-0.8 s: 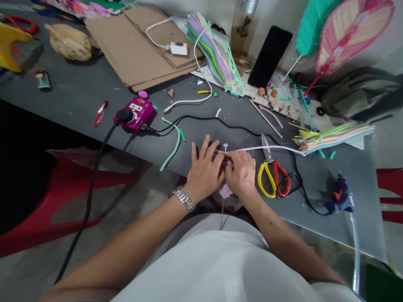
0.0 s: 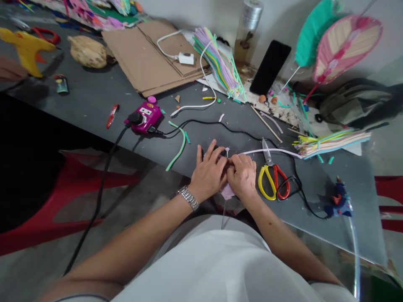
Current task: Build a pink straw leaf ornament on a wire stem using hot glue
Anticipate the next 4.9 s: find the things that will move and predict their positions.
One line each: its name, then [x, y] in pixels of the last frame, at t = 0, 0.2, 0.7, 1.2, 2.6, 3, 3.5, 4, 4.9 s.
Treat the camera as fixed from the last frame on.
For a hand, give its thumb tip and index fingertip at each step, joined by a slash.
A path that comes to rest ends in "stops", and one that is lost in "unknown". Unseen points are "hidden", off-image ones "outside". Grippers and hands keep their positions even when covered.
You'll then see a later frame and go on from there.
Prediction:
pink leaf ornament on wire stem: [227, 185] [227, 183] [227, 182] [228, 178] [232, 170] stops
left hand: [228, 169]/[227, 163] [227, 169]/[226, 162] [227, 170]/[227, 160] [226, 170]/[229, 160] [237, 186]/[235, 161] [238, 185]/[236, 160] [237, 184]/[235, 161] stops
right hand: [234, 166]/[229, 166] [235, 167]/[229, 165] [234, 166]/[227, 161] [233, 167]/[227, 161] [252, 169]/[249, 166] [252, 166]/[250, 169] [249, 169]/[244, 166] [238, 172]/[229, 161] [251, 161]/[246, 160]

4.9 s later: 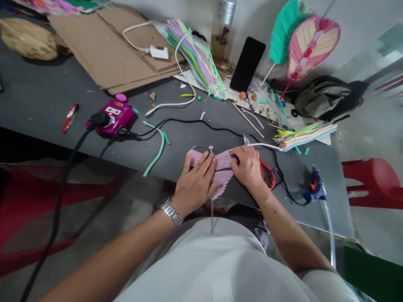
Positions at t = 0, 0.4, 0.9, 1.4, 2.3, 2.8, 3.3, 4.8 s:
pink leaf ornament on wire stem: [218, 169] [217, 170] [217, 171] [214, 174] [208, 172] [208, 171] [211, 171] [212, 173]
left hand: [220, 181]/[219, 160] [218, 181]/[219, 161] [219, 178]/[219, 161] [212, 176]/[215, 161] [206, 175]/[197, 148] [200, 174]/[192, 152] [211, 174]/[204, 149] [205, 196]/[205, 199]
right hand: [236, 159]/[231, 157] [236, 164]/[234, 161] [224, 171]/[222, 164] [219, 173]/[215, 165] [217, 174]/[211, 163] [216, 175]/[211, 162] [217, 175]/[211, 163] [209, 216]/[209, 212]

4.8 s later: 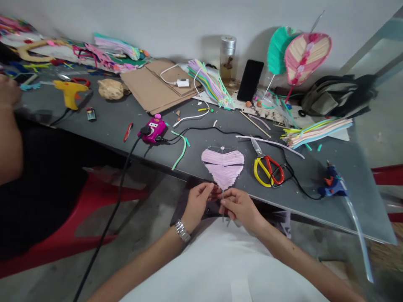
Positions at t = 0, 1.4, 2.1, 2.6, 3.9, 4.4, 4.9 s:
pink leaf ornament on wire stem: [223, 166] [239, 188] [241, 188] [247, 187] [252, 178] [249, 179] [246, 184]
left hand: [217, 183]/[217, 189] [242, 196]/[242, 190] [229, 190]/[230, 193] [241, 204]/[237, 204] [251, 218]/[242, 218] [249, 216]/[242, 216] [230, 183]/[229, 182]
right hand: [220, 200]/[222, 200] [268, 196]/[264, 200] [260, 197]/[255, 192] [257, 197]/[255, 194] [261, 191]/[258, 190] [260, 192]/[257, 192] [258, 196]/[254, 190]

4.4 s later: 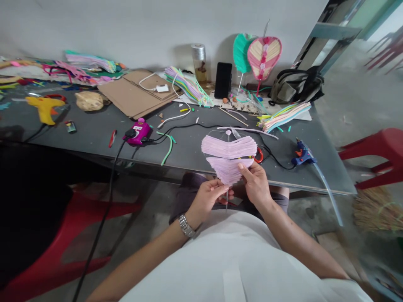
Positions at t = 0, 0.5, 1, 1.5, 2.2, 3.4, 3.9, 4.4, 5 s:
pink leaf ornament on wire stem: [229, 157] [226, 160] [230, 162] [226, 171] [225, 159] [200, 152] [206, 152] [209, 149] [209, 148]
left hand: [233, 186]/[228, 191] [212, 160]/[212, 163] [222, 152]/[226, 151] [208, 166]/[217, 172] [219, 175]/[220, 166] [184, 164]/[188, 160] [198, 162]/[201, 160] [198, 156]/[202, 155] [202, 156]/[205, 157]
right hand: [238, 165]/[238, 167] [237, 168]/[235, 166] [245, 158]/[239, 154] [243, 192]/[226, 181] [225, 188]/[215, 175] [221, 139]/[218, 140] [230, 154]/[228, 155] [207, 162]/[209, 161] [209, 161]/[209, 160]

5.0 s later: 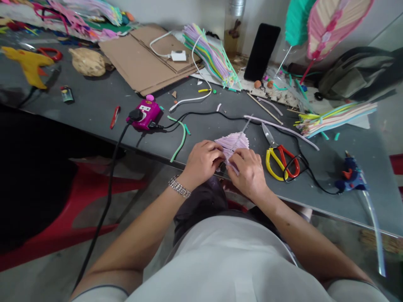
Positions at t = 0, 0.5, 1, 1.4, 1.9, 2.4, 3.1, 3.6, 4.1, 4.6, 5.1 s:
blue hot glue gun: [353, 175] [353, 175] [353, 175] [346, 176] [390, 171] [279, 168] [257, 174] [255, 173] [255, 175] stops
left hand: [222, 157]/[225, 159] [224, 157]/[228, 154] [228, 158]/[234, 156] [229, 160]/[240, 155] [224, 157]/[228, 156] [223, 158]/[225, 159] stops
right hand: [230, 165]/[230, 164] [236, 163]/[235, 162] [357, 185]/[355, 183] [370, 185]/[351, 190] [364, 175]/[354, 172] [270, 180]/[269, 187] [250, 180]/[251, 179] [248, 180]/[250, 180] [248, 181]/[254, 185] [248, 180]/[256, 186] [248, 182]/[257, 187]

